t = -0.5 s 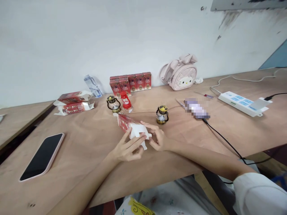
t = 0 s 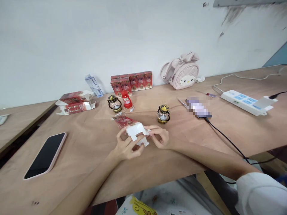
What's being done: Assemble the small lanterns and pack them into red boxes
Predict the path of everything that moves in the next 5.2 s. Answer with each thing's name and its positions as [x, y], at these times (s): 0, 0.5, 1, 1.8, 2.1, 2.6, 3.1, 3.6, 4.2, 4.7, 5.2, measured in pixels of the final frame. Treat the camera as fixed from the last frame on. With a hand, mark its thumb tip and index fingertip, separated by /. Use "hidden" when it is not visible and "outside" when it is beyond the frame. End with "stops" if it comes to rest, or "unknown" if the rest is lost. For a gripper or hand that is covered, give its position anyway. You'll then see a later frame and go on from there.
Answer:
red cardboard lantern box: [131, 128] [131, 128] [131, 126] [131, 128] [129, 130] [125, 133] [125, 133] [124, 133] [124, 134] [124, 133] [126, 133]
left hand: [139, 142]/[143, 146] [141, 140]/[148, 143] [143, 144]/[148, 146] [140, 138]/[144, 134] [141, 141]/[144, 132] [140, 140]/[140, 129] [140, 138]/[139, 136] [139, 139]/[143, 133] [139, 139]/[138, 137] [140, 140]/[141, 137] [138, 136]/[140, 126]
right hand: [151, 136]/[148, 133] [153, 125]/[153, 121] [153, 122]/[148, 125] [152, 130]/[144, 126] [151, 131]/[144, 127] [147, 138]/[147, 138] [147, 136]/[145, 128] [150, 138]/[143, 133] [149, 133]/[143, 131] [143, 141]/[141, 134] [145, 135]/[147, 131]

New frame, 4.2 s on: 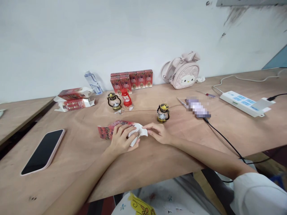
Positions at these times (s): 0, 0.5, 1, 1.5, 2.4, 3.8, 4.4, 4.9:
red cardboard lantern box: [123, 131] [123, 131] [126, 131] [126, 131] [133, 131] [137, 124] stops
left hand: [138, 137]/[137, 135] [139, 138]/[140, 135] [137, 134]/[139, 125] [136, 134]/[139, 128] [140, 143]/[144, 144] [140, 135]/[132, 115] [141, 136]/[123, 121] [142, 135]/[121, 122]
right hand: [148, 131]/[142, 129] [142, 139]/[141, 132] [144, 134]/[146, 129] [143, 135]/[146, 130] [148, 129]/[140, 121] [143, 138]/[143, 121] [156, 119]/[163, 110] [164, 113]/[169, 102]

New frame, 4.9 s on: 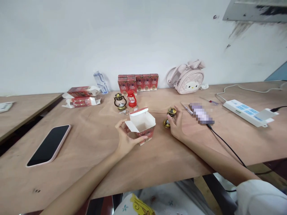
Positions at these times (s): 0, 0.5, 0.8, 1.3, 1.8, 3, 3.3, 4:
black and gold mini lantern: [170, 118] [163, 119] [153, 121] [143, 113] [142, 122] hidden hidden hidden
left hand: [146, 137]/[127, 122] [146, 136]/[128, 121] [146, 137]/[128, 122] [146, 136]/[128, 121] [145, 136]/[128, 119] [145, 137]/[141, 121] [144, 137]/[134, 119] [143, 133]/[136, 118]

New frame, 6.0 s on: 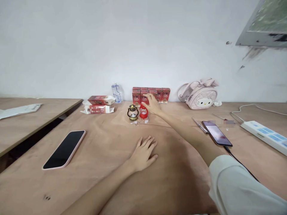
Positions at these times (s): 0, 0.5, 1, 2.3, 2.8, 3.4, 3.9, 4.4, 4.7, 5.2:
red mini lantern: [143, 111] [162, 106] [164, 117] [138, 131] [140, 133] [139, 131] [144, 135] [148, 139] [150, 141] [151, 144]
small button batteries and cover: [146, 121] [146, 121] [146, 121] [145, 122] [150, 133] [159, 141] stops
left hand: [156, 157]/[158, 144] [154, 152]/[155, 143] [152, 148]/[154, 145] [144, 132]/[141, 127] [145, 133]/[142, 129] [147, 135]/[140, 127] [150, 141]/[145, 129] [152, 144]/[149, 131] [153, 146]/[151, 133] [154, 147]/[154, 136]
right hand: [143, 103]/[144, 96] [161, 105]/[162, 103] [161, 119]/[161, 118] [145, 123]/[141, 117] [150, 136]/[146, 129] [153, 120]/[147, 120] [162, 123]/[160, 119] [165, 129]/[163, 129] [164, 136]/[161, 135] [159, 145]/[155, 147]

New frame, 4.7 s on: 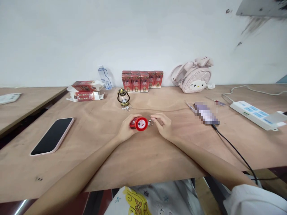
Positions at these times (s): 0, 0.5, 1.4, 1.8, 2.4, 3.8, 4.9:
right hand: [154, 119]/[150, 118] [149, 128]/[144, 130] [152, 120]/[149, 119] [151, 121]/[152, 121] [149, 123]/[151, 125] [144, 126]/[143, 125] [147, 127]/[145, 127]

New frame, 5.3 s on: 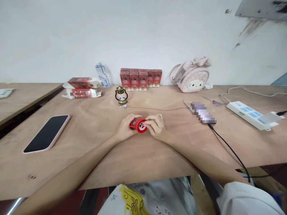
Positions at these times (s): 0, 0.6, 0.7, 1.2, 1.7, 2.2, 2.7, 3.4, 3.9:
red mini lantern: [139, 125] [139, 125] [139, 125] [139, 125] [138, 122] [136, 119] [136, 120] [139, 123] [134, 117]
left hand: [143, 129]/[142, 118] [143, 129]/[142, 118] [143, 129]/[142, 119] [142, 129]/[142, 118] [142, 127]/[140, 116] [141, 124]/[137, 114] [141, 126]/[138, 115] [142, 128]/[140, 116] [140, 123]/[135, 114]
right hand: [146, 124]/[144, 124] [145, 125]/[144, 124] [146, 124]/[144, 124] [145, 125]/[144, 125] [144, 128]/[140, 122] [143, 126]/[138, 118] [145, 126]/[137, 121] [151, 120]/[147, 112] [147, 126]/[144, 123]

